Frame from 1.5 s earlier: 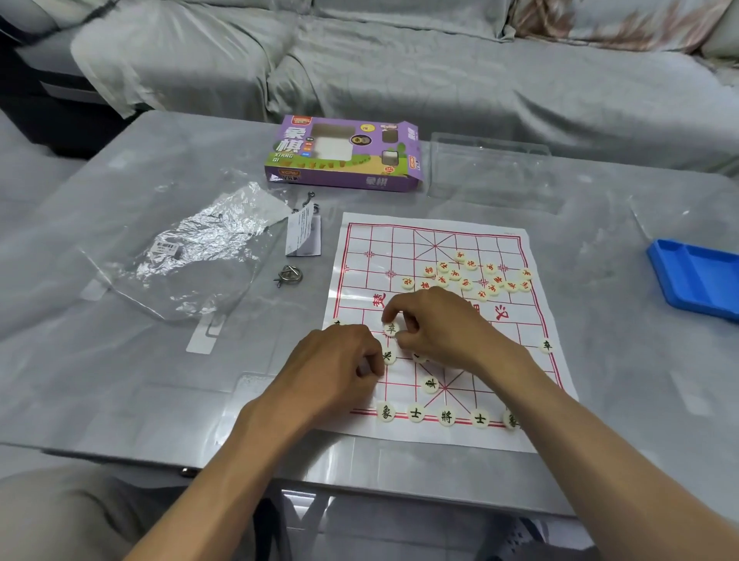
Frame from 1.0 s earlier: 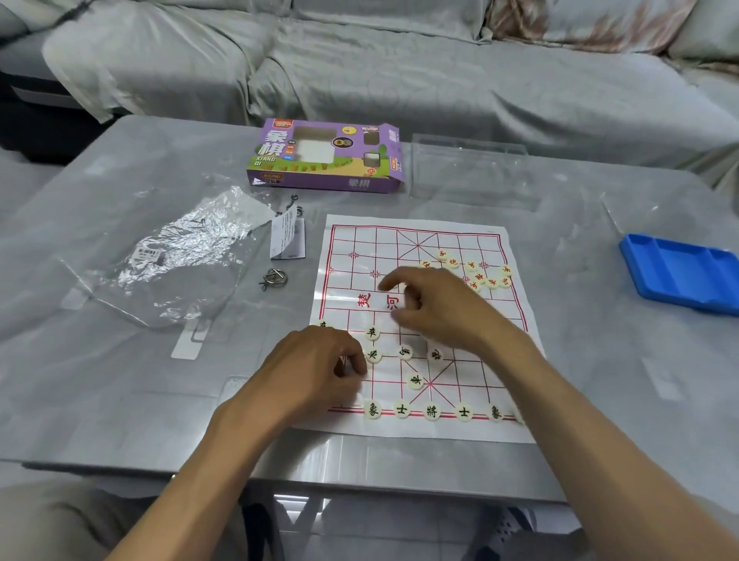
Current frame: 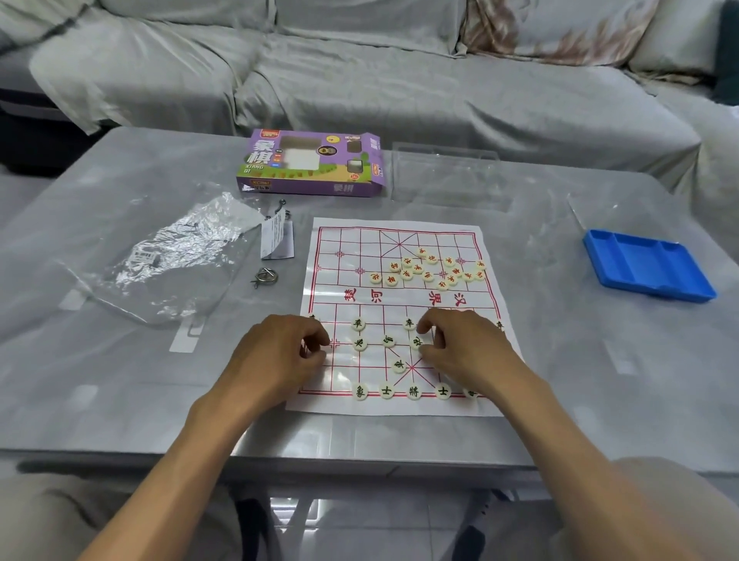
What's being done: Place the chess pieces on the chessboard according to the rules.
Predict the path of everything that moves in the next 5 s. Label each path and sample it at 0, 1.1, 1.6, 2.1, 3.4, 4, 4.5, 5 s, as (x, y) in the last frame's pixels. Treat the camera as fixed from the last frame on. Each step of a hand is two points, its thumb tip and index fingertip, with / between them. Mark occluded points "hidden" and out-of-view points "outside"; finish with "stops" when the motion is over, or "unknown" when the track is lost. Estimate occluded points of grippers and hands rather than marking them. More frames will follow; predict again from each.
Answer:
black cannon chess piece: (417, 341) (338, 361) (337, 357) (338, 343) stops
black chariot chess piece: (360, 344) hidden hidden hidden (339, 358) (300, 391) stops
black horse chess piece: (389, 341) (389, 341) (389, 341) (389, 341) (389, 341) (389, 341) (388, 340) (334, 385)
left hand: (322, 348)/(330, 344) (300, 356)/(306, 353) (298, 353)/(306, 351) (293, 354)/(305, 352) (290, 354)/(307, 355) (289, 349)/(306, 352) stops
right hand: (418, 337)/(415, 324) (319, 362)/(331, 342) (324, 355)/(329, 336) (329, 339)/(333, 323) (328, 356)/(332, 340) (298, 377)/(295, 355) (379, 338)/(383, 330) (329, 390)/(316, 366)

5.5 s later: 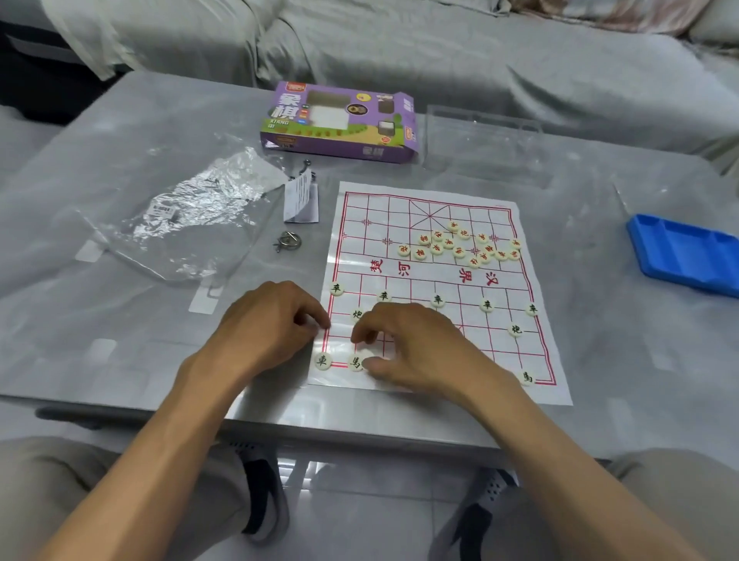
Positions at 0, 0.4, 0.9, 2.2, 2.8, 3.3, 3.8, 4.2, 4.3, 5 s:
black chariot chess piece: hidden (428, 344) (427, 343) (562, 369) (554, 385) stops
left hand: (314, 318)/(331, 323) (323, 321)/(331, 322) (344, 316)/(352, 309) (376, 304)/(384, 302) (367, 288)/(381, 283) (340, 292)/(355, 274) (346, 287)/(356, 265) (359, 242)/(378, 229) (366, 237)/(385, 224) (381, 249)/(394, 245)
right hand: (369, 352)/(356, 334) (485, 293)/(476, 282) (433, 341)/(410, 331) (555, 376)/(561, 365) (556, 341)/(552, 328) (526, 300)/(528, 275) (530, 306)/(533, 278) (531, 261)/(524, 246) (526, 256)/(519, 240) (480, 266)/(470, 254)

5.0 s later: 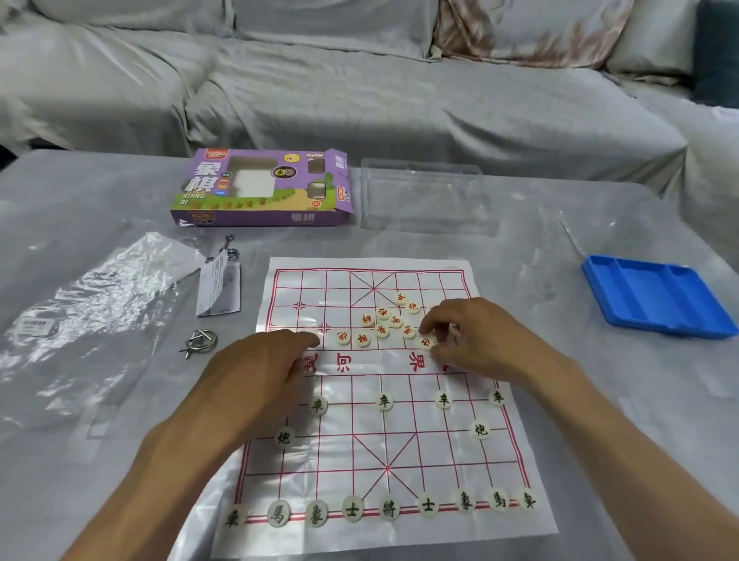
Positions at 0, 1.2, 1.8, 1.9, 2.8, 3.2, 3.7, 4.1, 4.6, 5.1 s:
red advisor chess piece: (426, 341) (398, 273) stops
red advisor chess piece: (395, 322) (395, 322) (395, 322) (395, 322) hidden hidden (409, 328) (410, 331) (388, 285) (350, 272)
red soldier chess piece: (409, 332) (409, 332) (409, 332) (409, 332) hidden hidden (408, 343) (403, 348) stops
left hand: (303, 349)/(324, 335) (301, 345)/(307, 347) (300, 350)/(310, 350) (300, 350)/(311, 349) (306, 349)/(315, 350) (306, 350)/(314, 353) (306, 351)/(314, 354) (306, 351)/(316, 353) (310, 353)/(314, 356) (309, 347)/(314, 350)
right hand: (430, 343)/(418, 328) (393, 277)/(399, 269) (412, 315)/(396, 307) (423, 309)/(405, 298) (401, 325)/(387, 314) (406, 325)/(385, 317) (415, 326)/(400, 319) (408, 331)/(396, 317) (380, 284)/(385, 273) (345, 270)/(347, 261)

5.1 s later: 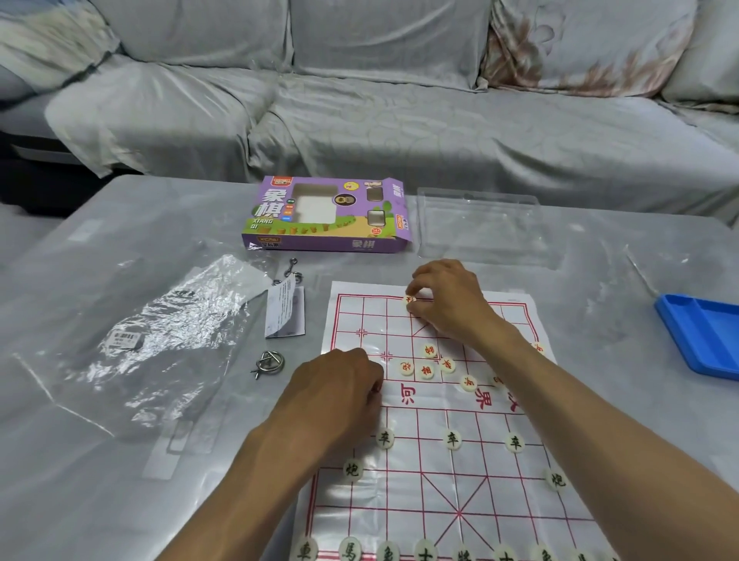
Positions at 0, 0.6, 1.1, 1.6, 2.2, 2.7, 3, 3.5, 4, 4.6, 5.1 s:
red soldier chess piece: (460, 329) (460, 329) (466, 336) (457, 353) (464, 356) (467, 352) (370, 345) (336, 352) stops
left hand: (378, 377)/(379, 380) (377, 383)/(380, 383) (378, 384)/(381, 384) (378, 387)/(379, 387) (377, 388)/(378, 389) (340, 388)/(345, 365) (315, 380)/(313, 344) (308, 376)/(310, 345) (333, 386)/(323, 346) (337, 401)/(326, 349) (339, 399)/(327, 348)
right hand: (405, 298)/(406, 289) (511, 337)/(505, 320) (497, 336)/(460, 332) (473, 343)/(458, 328) (463, 360)/(455, 344) (459, 356)/(462, 345) (363, 348)/(368, 335) (330, 352)/(337, 342) (458, 350)/(454, 339) (467, 347)/(457, 335) (506, 341)/(485, 329)

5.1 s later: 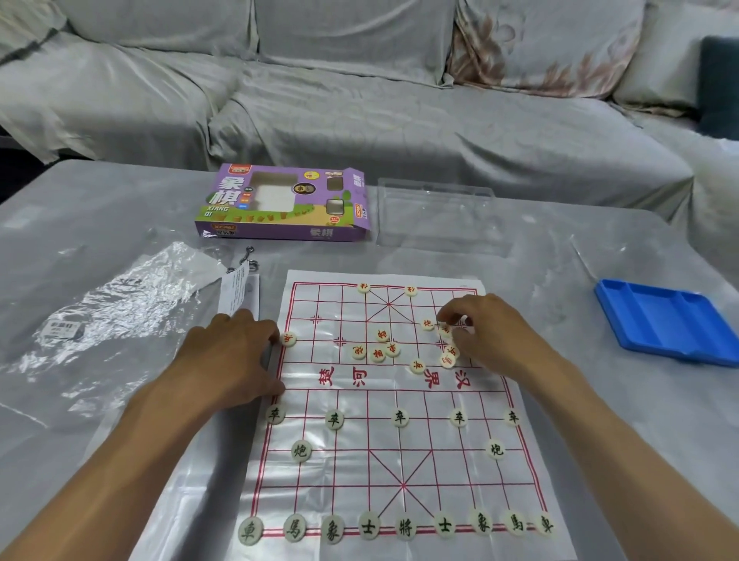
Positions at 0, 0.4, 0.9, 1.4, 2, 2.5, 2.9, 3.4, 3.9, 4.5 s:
red cannon chess piece: (427, 324) (422, 332) (420, 333) (419, 333) (315, 319) stops
red soldier chess piece: (445, 330) (445, 330) (445, 330) (445, 330) (445, 330) (445, 330) (445, 330) (444, 335) (388, 322) (340, 338)
right hand: (455, 323)/(436, 312) (430, 329)/(413, 322) (416, 334)/(415, 314) (413, 330)/(418, 320) (308, 313)/(309, 301) (313, 312)/(317, 288) (480, 328)/(466, 311) (442, 337)/(441, 328) (383, 327)/(385, 302) (330, 335)/(335, 313)

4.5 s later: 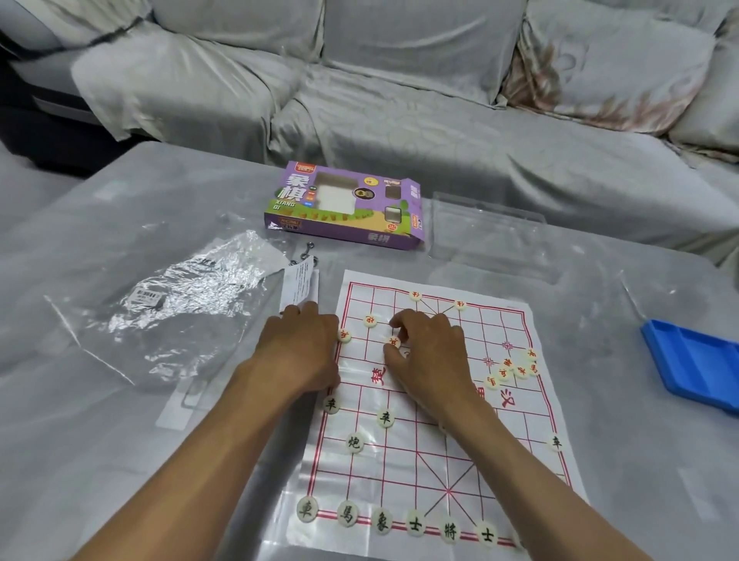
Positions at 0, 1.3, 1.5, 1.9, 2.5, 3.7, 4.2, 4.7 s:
red general chess piece: (434, 343) (434, 343) (434, 343) (434, 343) (426, 336) (441, 299) stops
right hand: (384, 338)/(390, 317) (449, 357)/(429, 344) (445, 357)/(425, 347) (445, 359)/(433, 347) (416, 336)/(427, 326) (470, 289)/(471, 277) (535, 356)/(529, 337) (530, 352)/(523, 341)

